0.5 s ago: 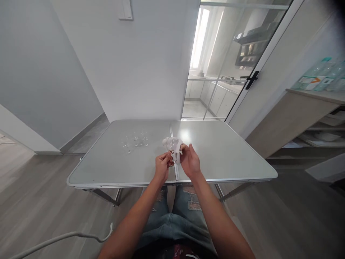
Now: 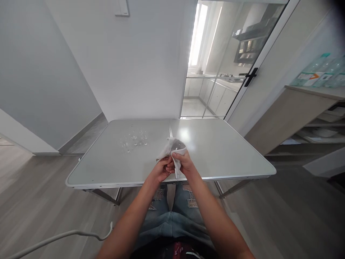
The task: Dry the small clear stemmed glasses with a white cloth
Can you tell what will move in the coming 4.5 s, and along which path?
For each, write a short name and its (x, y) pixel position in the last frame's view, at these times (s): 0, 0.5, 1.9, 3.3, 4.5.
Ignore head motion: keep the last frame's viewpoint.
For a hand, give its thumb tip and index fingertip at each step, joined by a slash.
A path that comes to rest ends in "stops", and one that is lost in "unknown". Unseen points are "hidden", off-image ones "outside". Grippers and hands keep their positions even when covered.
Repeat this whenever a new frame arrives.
small clear stemmed glass: (174, 150) (176, 152) (172, 148) (179, 146) (175, 145)
left hand: (173, 158)/(170, 165) (173, 164)/(174, 163) (171, 158)/(168, 164) (172, 161)/(171, 158) (160, 148)/(163, 156)
right hand: (173, 154)/(172, 151) (174, 147)/(179, 145) (167, 151)/(171, 145) (173, 145)/(173, 147) unknown

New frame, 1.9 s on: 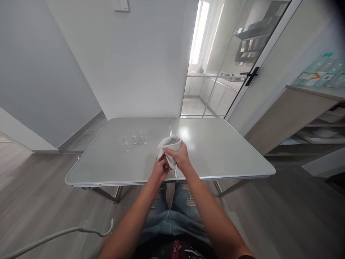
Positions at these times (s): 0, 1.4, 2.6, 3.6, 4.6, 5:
small clear stemmed glass: (171, 147) (178, 145) (175, 144) (180, 143) (181, 143) (178, 141)
left hand: (171, 158)/(167, 163) (171, 160)/(170, 157) (159, 148)/(163, 156) (168, 153)/(169, 151) (171, 155)/(170, 149) (163, 150)/(164, 151)
right hand: (166, 150)/(171, 144) (172, 145)/(172, 147) unknown

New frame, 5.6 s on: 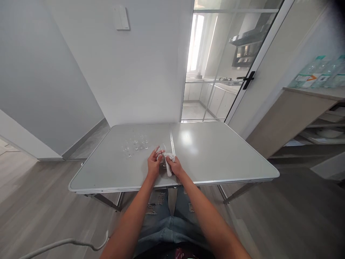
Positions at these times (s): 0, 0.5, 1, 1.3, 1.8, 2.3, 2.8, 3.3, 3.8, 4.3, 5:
white cloth: (169, 162) (171, 153) (170, 156) (171, 151) (174, 156) (172, 157) (170, 159) (170, 158) (172, 160) (177, 164) (183, 158)
small clear stemmed glass: (162, 153) (154, 153) (161, 156) (160, 154) (160, 156) (158, 154) (158, 154) (160, 155) (159, 154) (164, 153) (177, 148)
left hand: (161, 155)/(158, 147) (159, 154)/(150, 148) (167, 158)/(159, 151) (166, 157)/(158, 150) (166, 157)/(157, 150) (163, 155)/(154, 150) (164, 156)/(154, 150) (165, 156)/(156, 150) (162, 154)/(153, 149) (166, 157)/(162, 149) (169, 160)/(165, 148)
right hand: (166, 157)/(167, 161) (174, 151)/(172, 150) (169, 154)/(169, 154) (169, 154)/(170, 153) (170, 154)/(171, 153) (169, 154)/(170, 153) (167, 155)/(169, 156) (167, 155)/(167, 155) (174, 154)/(174, 150) (169, 160)/(170, 158) (177, 155)/(176, 154)

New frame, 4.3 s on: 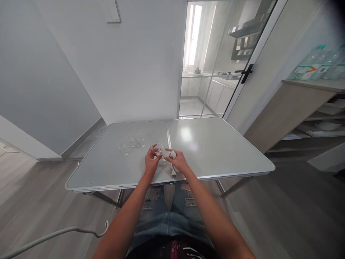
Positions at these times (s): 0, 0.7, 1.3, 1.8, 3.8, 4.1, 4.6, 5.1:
white cloth: (172, 161) (179, 155) (200, 136) (207, 136) (201, 139) (187, 150) (175, 154) (172, 163)
small clear stemmed glass: (159, 151) (173, 145) (203, 124) (207, 125) (203, 127) (202, 129) stops
small clear stemmed glass: (142, 141) (142, 141) (142, 141) (142, 141) (142, 141) (142, 141) (144, 141) (164, 152)
left hand: (162, 154)/(157, 147) (165, 157)/(160, 145) (160, 152)/(163, 152) (161, 152)/(164, 152) (155, 153)/(156, 153) (144, 147)/(138, 145) (148, 140)/(144, 139) (172, 155)/(168, 153)
right hand: (165, 157)/(166, 156) (173, 152)/(172, 152) (200, 130)/(201, 130) (205, 131)/(208, 131) (202, 130)/(206, 133) (195, 141)/(191, 143) (180, 149)/(180, 148) (171, 151)/(172, 151)

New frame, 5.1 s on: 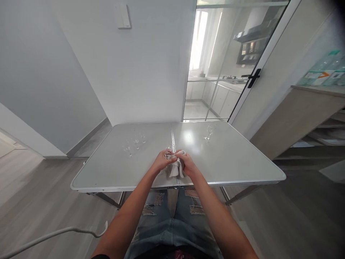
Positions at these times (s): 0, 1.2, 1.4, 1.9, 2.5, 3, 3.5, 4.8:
white cloth: (177, 167) (186, 150) (181, 151) (176, 158) (177, 157) (176, 156) (177, 156) (177, 160)
left hand: (178, 159)/(173, 156) (168, 158)/(170, 154) (168, 159)/(169, 155) (169, 165)/(169, 156) (168, 164)/(168, 163) stops
right hand: (177, 155)/(177, 154) (183, 153)/(187, 151) (179, 156)/(181, 150) (177, 160)/(175, 150) (178, 157)/(174, 151) (178, 152)/(176, 143) (178, 157)/(174, 149) (178, 156)/(174, 148)

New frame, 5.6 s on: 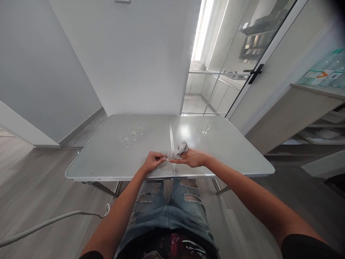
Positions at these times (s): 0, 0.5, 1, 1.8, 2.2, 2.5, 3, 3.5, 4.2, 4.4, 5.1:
white cloth: (177, 150) (176, 151) (177, 144) (176, 150) (178, 152) (170, 150) (167, 144) (169, 145) (166, 148) (168, 146) (174, 149)
small clear stemmed glass: (172, 155) (171, 152) (170, 151) (165, 147) (165, 146) (165, 146) (167, 146) (169, 145) stops
left hand: (167, 159)/(168, 159) (166, 157)/(167, 154) (165, 156)/(166, 153) (161, 152)/(162, 150) (161, 152)/(162, 149) (161, 152)/(162, 150) (163, 154)/(165, 156) (161, 156)/(162, 158) (161, 156)/(160, 159) (161, 157)/(162, 158) (164, 156)/(160, 162)

